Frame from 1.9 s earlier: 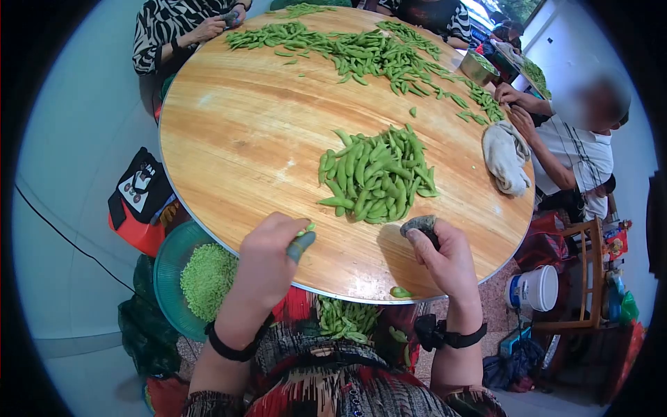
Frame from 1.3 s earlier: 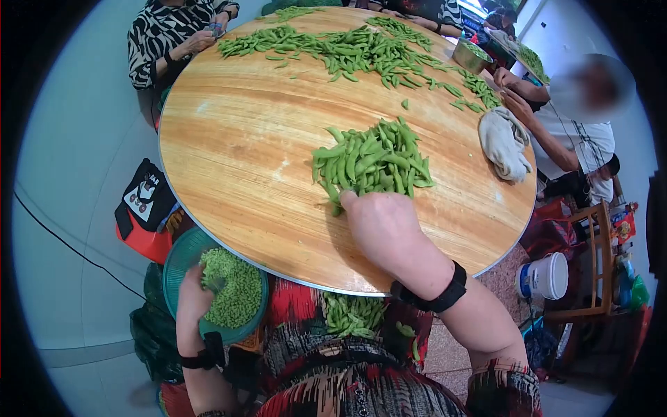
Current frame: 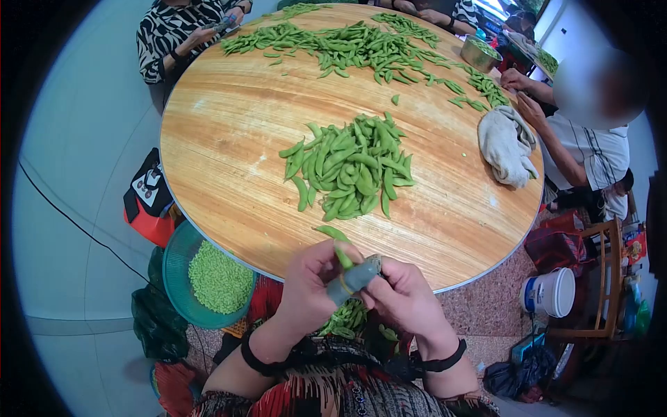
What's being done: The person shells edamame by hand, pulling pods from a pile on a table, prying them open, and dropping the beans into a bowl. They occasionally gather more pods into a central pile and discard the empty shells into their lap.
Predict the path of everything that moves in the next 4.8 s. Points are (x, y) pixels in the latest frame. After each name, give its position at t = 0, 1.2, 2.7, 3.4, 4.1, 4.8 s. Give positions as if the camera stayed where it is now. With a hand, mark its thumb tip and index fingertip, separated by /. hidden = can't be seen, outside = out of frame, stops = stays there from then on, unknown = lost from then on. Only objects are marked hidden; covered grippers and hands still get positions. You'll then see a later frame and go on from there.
green edamame pod: (343, 257) (328, 256) (361, 247) hidden hidden hidden
green edamame pod: (331, 232) hidden hidden (350, 258) (355, 244) (356, 287)
left hand: (364, 274)/(363, 266) (323, 256)/(332, 242) (360, 262)/(358, 237) (352, 256)/(356, 251) (352, 264)/(352, 235) (362, 267)/(368, 245)
right hand: (366, 273)/(358, 286) (350, 271)/(348, 288) (374, 252)/(378, 236) (369, 271)/(362, 286) (373, 259)/(363, 262) (395, 222)/(409, 221)

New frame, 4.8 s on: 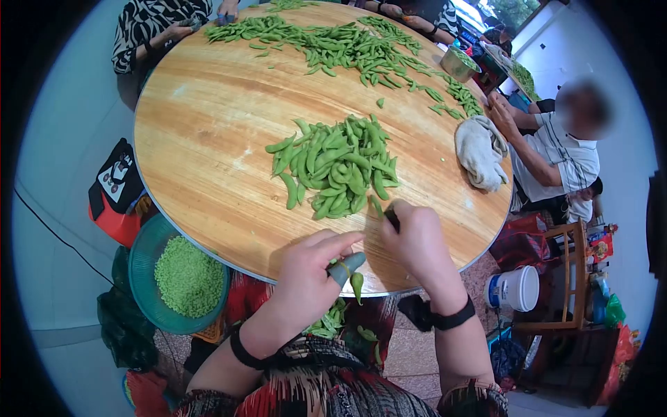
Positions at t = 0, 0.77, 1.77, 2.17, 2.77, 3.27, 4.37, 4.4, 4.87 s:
green edamame pod: (377, 207) (354, 255) (357, 279) hidden hidden hidden hidden hidden hidden
green edamame pod: (379, 185) (379, 185) (381, 186) (367, 272) (362, 277) (341, 252) (353, 287) (353, 287) hidden
green edamame pod: hidden hidden hidden hidden hidden hidden (352, 217) (356, 220) (342, 256)
left hand: (361, 265)/(366, 243) (349, 248)/(351, 246) (340, 271)/(356, 250) (355, 263)/(360, 242) (358, 278)/(363, 261) (338, 245)/(340, 231) (336, 270)/(345, 256) (334, 265)/(343, 250) (336, 254)/(334, 246)
right hand: (386, 221)/(398, 220) (371, 264)/(363, 278) (368, 212)/(383, 212) (378, 269)/(371, 278) (364, 275)/(362, 289) (355, 252)/(353, 269) (361, 231)/(368, 232) (362, 236)/(367, 238) (366, 271)/(359, 290)

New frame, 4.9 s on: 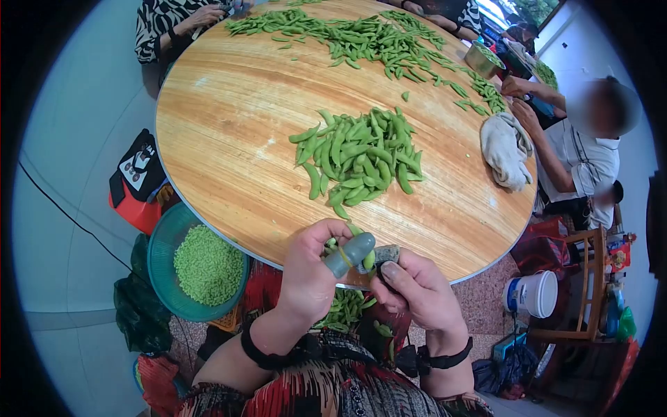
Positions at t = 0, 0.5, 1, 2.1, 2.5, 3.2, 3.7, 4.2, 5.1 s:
green edamame pod: (364, 248) (364, 257) (368, 255) (355, 269) (358, 269) (315, 254) hidden hidden hidden
green edamame pod: hidden hidden hidden (340, 211) (340, 211) (339, 211) (356, 266) (355, 251) (367, 266)
left hand: (358, 246)/(355, 238) (356, 268)/(364, 243) (355, 263)/(362, 216) (348, 250)/(352, 243) (356, 258)/(361, 252) (182, 235)/(179, 219) (332, 262)/(345, 246) (351, 255)/(353, 250) (361, 270)/(374, 237)
right hand: (386, 265)/(378, 283) (372, 263)/(364, 275) (373, 239)/(370, 245) (373, 267)/(368, 287) (369, 268)/(358, 275) (341, 221)/(359, 221) (365, 257)/(363, 260) (374, 267)/(363, 282) (383, 256)/(379, 269)

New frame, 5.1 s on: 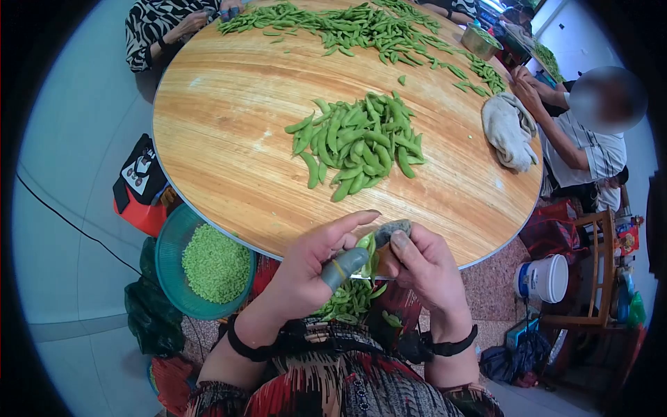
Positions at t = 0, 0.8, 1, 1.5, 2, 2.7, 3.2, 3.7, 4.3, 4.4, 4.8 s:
green edamame pod: (366, 253) (355, 256) (384, 268) (384, 268) (384, 268) (384, 268) (384, 268) (384, 268) (384, 268) hidden hidden
green edamame pod: hidden hidden hidden hidden (374, 206) (366, 218) (378, 226) (375, 222) (385, 221) (380, 219) (383, 255)
left hand: (361, 258)/(374, 223) (316, 245)/(334, 222) (355, 269)/(370, 257) (347, 238)/(354, 216) (365, 218)/(368, 200) (353, 230)/(358, 204) (357, 242)/(366, 225) (376, 246)/(380, 217) (368, 241)/(386, 216) (387, 230)/(390, 209) (378, 244)/(400, 207)
right hand: (384, 243)/(380, 257) (375, 199)/(381, 187) (387, 174)/(397, 169) (391, 167)/(396, 165) (399, 237)/(390, 252) (398, 241)/(388, 263) (394, 247)/(383, 258) (395, 241)/(391, 251) (393, 233)/(402, 239) (386, 235)/(396, 237) (393, 224)/(386, 231)

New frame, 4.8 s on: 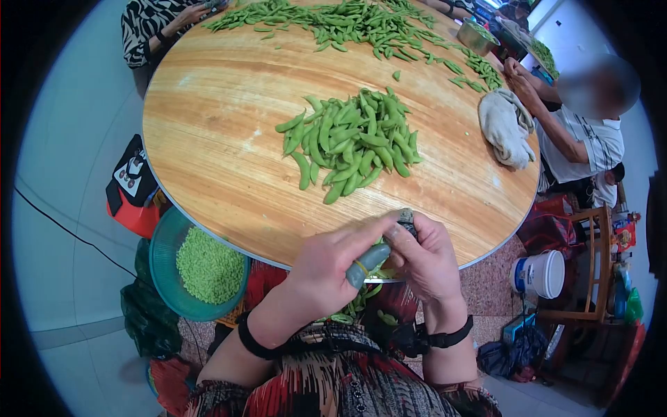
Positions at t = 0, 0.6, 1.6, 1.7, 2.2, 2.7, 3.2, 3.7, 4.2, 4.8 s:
green edamame pod: (377, 261) (366, 234) (354, 300) (345, 341) hidden hidden hidden hidden hidden hidden
green edamame pod: hidden hidden hidden hidden (365, 200) (362, 229) (356, 230) (351, 271) hidden hidden
green edamame pod: hidden hidden hidden hidden (383, 196) (383, 196) (383, 196) (370, 192) (365, 239) (353, 232)
left hand: (373, 249)/(395, 210) (366, 243)/(368, 224) (323, 234)/(323, 221) (306, 222)/(311, 208) (359, 209)/(370, 195) (354, 215)/(363, 209) (358, 246)/(361, 230) (345, 270)/(360, 259) (350, 241)/(369, 223) (353, 230)/(352, 224)
right hand: (388, 228)/(381, 234) (386, 215)/(382, 216) (354, 275)/(360, 260) (348, 269)/(357, 252) (371, 223)/(383, 219) (378, 236)/(370, 257) (377, 243)/(369, 263) (387, 207)/(398, 202) (381, 249)/(373, 265) (372, 255)/(366, 276)

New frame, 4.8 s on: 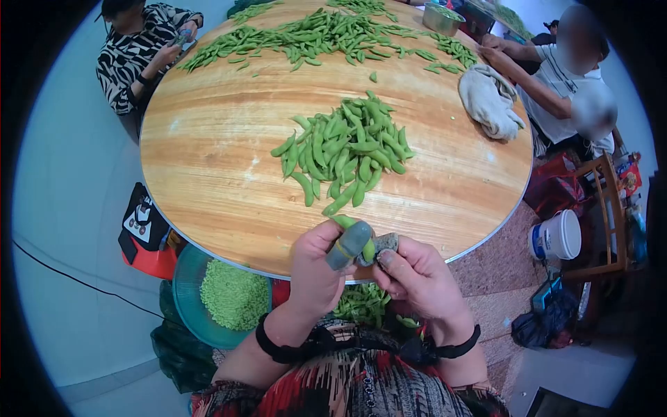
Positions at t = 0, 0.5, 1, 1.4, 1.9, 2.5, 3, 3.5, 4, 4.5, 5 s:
green edamame pod: (360, 237) (350, 220) (357, 220) (365, 229) (371, 244) (371, 291) hidden hidden hidden hidden hidden
green edamame pod: hidden hidden hidden hidden hidden hidden hidden (380, 241) (367, 221) (363, 223) (380, 223)
green edamame pod: hidden hidden (337, 201) (337, 201) (337, 201) (337, 201) (349, 207) (393, 204) (393, 204) (393, 204) hidden
left hand: (360, 235)/(358, 229) (361, 235)/(357, 207) (360, 239)/(368, 208) (363, 236)/(370, 200) (354, 241)/(358, 213) (293, 285)/(291, 257) (201, 279)/(189, 263) (369, 236)/(379, 213) (371, 231)/(375, 223) (374, 234)/(373, 219) (370, 248)/(377, 194)
right hand: (382, 254)/(381, 274) (375, 232)/(372, 244) (370, 229)/(376, 223) (376, 215)/(376, 213) (378, 208)/(374, 215) (386, 243)/(385, 247) (357, 215)/(361, 202) (387, 219)/(379, 223) (393, 237)/(389, 256) (385, 233)/(383, 246) (387, 222)/(387, 230)

